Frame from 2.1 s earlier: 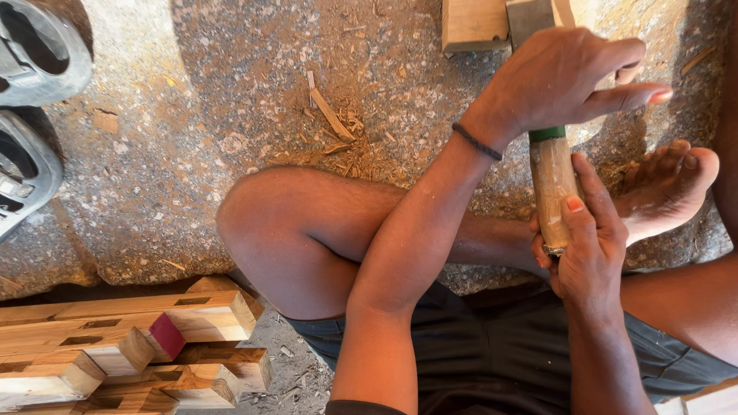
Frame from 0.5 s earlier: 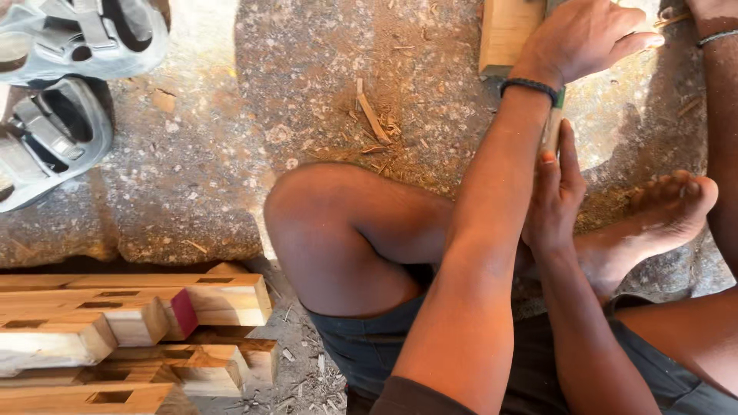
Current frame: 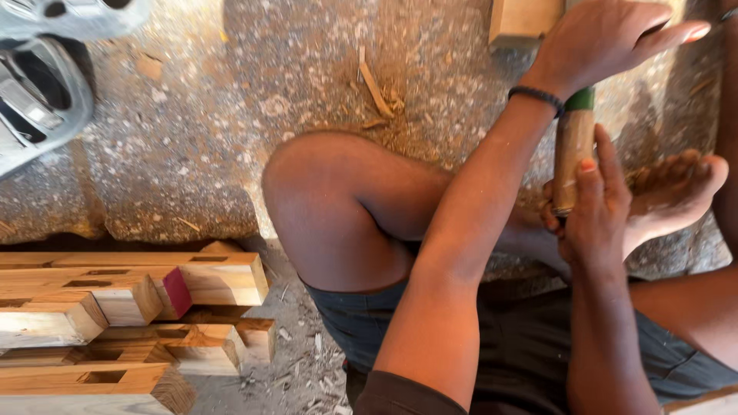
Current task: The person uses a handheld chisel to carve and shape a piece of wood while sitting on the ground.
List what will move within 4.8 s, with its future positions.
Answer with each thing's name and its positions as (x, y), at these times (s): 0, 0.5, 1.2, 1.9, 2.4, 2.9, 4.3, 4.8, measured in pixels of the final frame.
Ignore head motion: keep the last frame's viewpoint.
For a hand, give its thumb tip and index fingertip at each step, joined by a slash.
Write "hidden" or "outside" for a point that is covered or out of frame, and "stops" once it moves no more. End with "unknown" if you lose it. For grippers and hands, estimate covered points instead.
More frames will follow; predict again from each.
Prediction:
wood-handled chisel with green collar: (580, 100) (574, 96) (651, 132) (621, 140) (589, 140) (588, 134) (706, 106) (656, 118)
left hand: (679, 48)/(642, 39) outside unknown
right hand: (585, 164)/(593, 126) (575, 142)/(586, 101) (658, 204)/(667, 169) (639, 203)/(641, 171) (614, 205)/(613, 169) (615, 198)/(612, 161) (687, 179)/(697, 155) (658, 192)/(668, 161)

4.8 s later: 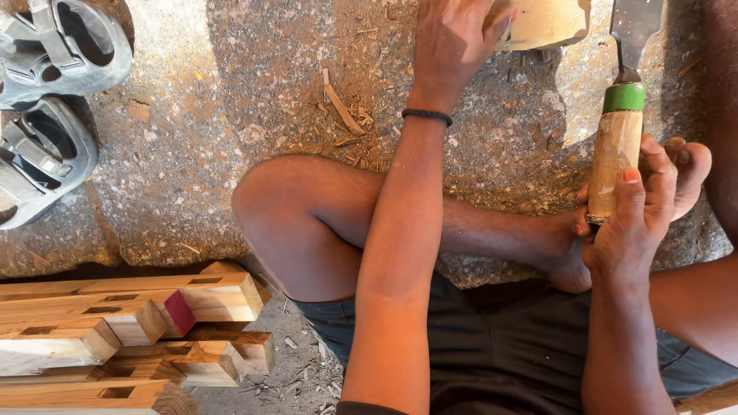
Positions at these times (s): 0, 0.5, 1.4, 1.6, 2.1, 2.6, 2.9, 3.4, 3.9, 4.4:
wood-handled chisel with green collar: (624, 99) (589, 117) (554, 111) (548, 108) (536, 69) (556, 105) (545, 99) (536, 84) (566, 123) (555, 91)
left hand: (512, 19)/outside (554, 28)/outside (640, 63)/(594, 63) (623, 33)/(618, 24) (653, 9)/(629, 6) (666, 55)/(662, 30) (643, 40)/(613, 37) (644, 25)/(618, 8) (679, 61)/(654, 60) (648, 15)/outside
right hand: (633, 177)/(643, 144) (613, 185)/(617, 152) (583, 185)/(583, 147) (574, 172)/(576, 137) (530, 137)/(542, 111) (568, 169)/(569, 136) (562, 165)/(569, 137) (532, 141)/(544, 120) (582, 185)/(583, 154) (571, 156)/(579, 129)

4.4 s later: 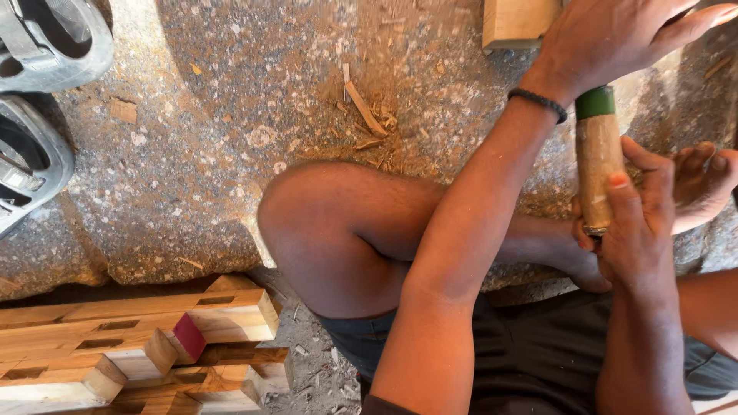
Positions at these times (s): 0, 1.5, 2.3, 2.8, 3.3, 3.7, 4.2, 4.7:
wood-handled chisel with green collar: (595, 104) (649, 120) (623, 123) (587, 135) (587, 129) (580, 110) (572, 75) (660, 87)
left hand: (704, 29)/outside (560, 22)/outside (557, 8)/outside (702, 109)/(684, 61) (688, 82)/(652, 60) (681, 34)/(671, 24) (688, 0)/outside (548, 0)/outside
right hand: (616, 176)/(620, 145) (635, 200)/(654, 178) (629, 191)/(641, 170) (609, 199)/(614, 174) (617, 190)/(618, 168) (592, 175)/(601, 159) (574, 146)/(584, 131) (654, 172)/(656, 150)

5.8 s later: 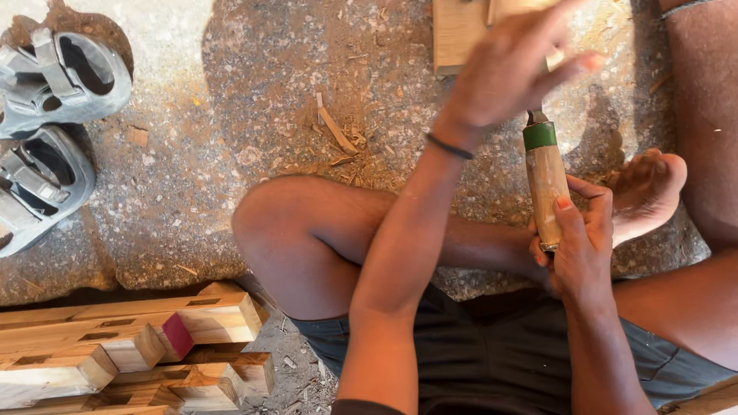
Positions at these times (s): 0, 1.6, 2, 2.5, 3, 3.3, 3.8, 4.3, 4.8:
wood-handled chisel with green collar: (539, 136) (513, 97) (552, 138) (534, 125) (526, 108) (515, 88) (574, 86) (532, 129) (533, 106)
small wooden peg: (491, 13) (491, 13) (491, 13) (491, 13) (491, 13) (491, 13) (491, 13) (491, 13) (502, 1)
left hand: (587, 72)/outside (606, 24)/(591, 9) (660, 63)/(646, 50) (630, 60)/(600, 59) (613, 33)/(606, 19) (605, 18)/(587, 1) (480, 26)/(482, 10) (594, 83)/(587, 45) (596, 74)/(581, 50)
right hand: (564, 198)/(567, 182) (518, 151)/(528, 142) (576, 191)/(581, 174) (569, 188)/(573, 171) (542, 169)/(554, 156) (522, 145)/(534, 137) (592, 148)/(592, 143) (557, 168)/(556, 158) (544, 148)/(544, 141)

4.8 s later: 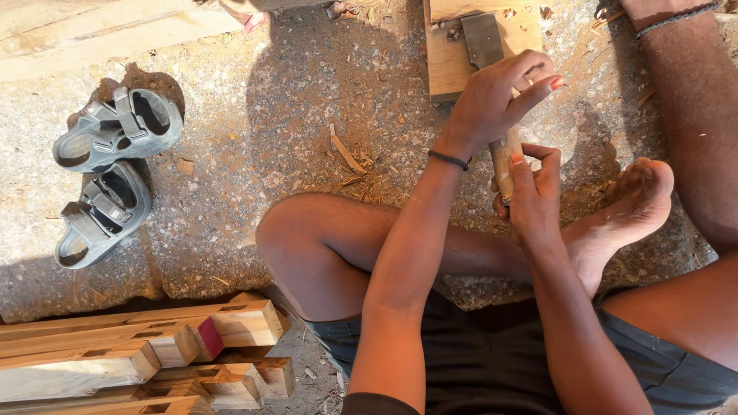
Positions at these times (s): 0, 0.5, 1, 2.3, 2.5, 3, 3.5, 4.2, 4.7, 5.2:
wood-handled chisel with green collar: (500, 120) (646, 113) (534, 128) (512, 138) (512, 138) (512, 138) (512, 138) (522, 131) (518, 135) (498, 122)
small wooden peg: (464, 37) (481, 27) (460, 29) (561, 89) (560, 91) (632, 70) outside outside (667, 108) (642, 121)
left hand: (551, 89)/(541, 70) (494, 44)/(459, 23) (443, 53)/(441, 35) (529, 111)/(532, 100) (532, 111)/(536, 100) (538, 120)/(540, 108) (556, 136)/(545, 122) (535, 132)/(511, 103) (537, 137)/(507, 128) (515, 103)/(473, 82)
right hand: (519, 158)/(522, 152) (615, 179)/(644, 178) (531, 187)/(566, 165) (553, 110)/(564, 85) (547, 100)/(560, 84) (619, 80)/(622, 78) outside/(737, 101) outside (667, 104)/(667, 98) (630, 124)/(648, 126)

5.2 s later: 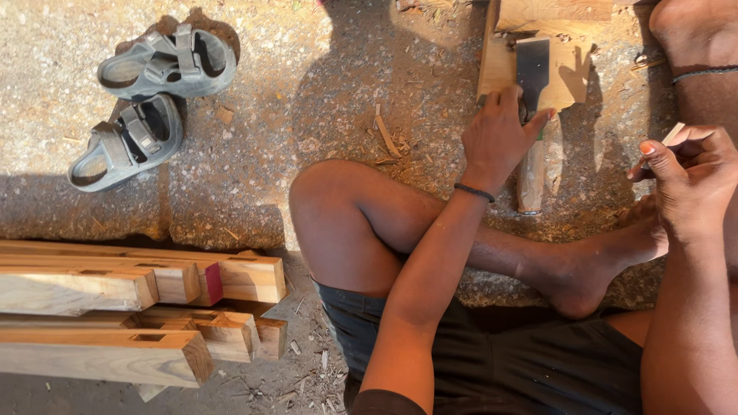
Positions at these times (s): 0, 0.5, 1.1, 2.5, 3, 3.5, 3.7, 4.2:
left hand: (552, 113)/(515, 92) (468, 83)/(498, 72) (339, 32)/(307, 21) (342, 89)/(328, 81) (363, 89)/(343, 67) (376, 94)/(360, 76) (378, 93)/(362, 75) (393, 87)/(375, 71)
right hand: (652, 148)/(668, 152) (663, 101)/(658, 107) (657, 102)/(653, 111) outside outside outside outside outside

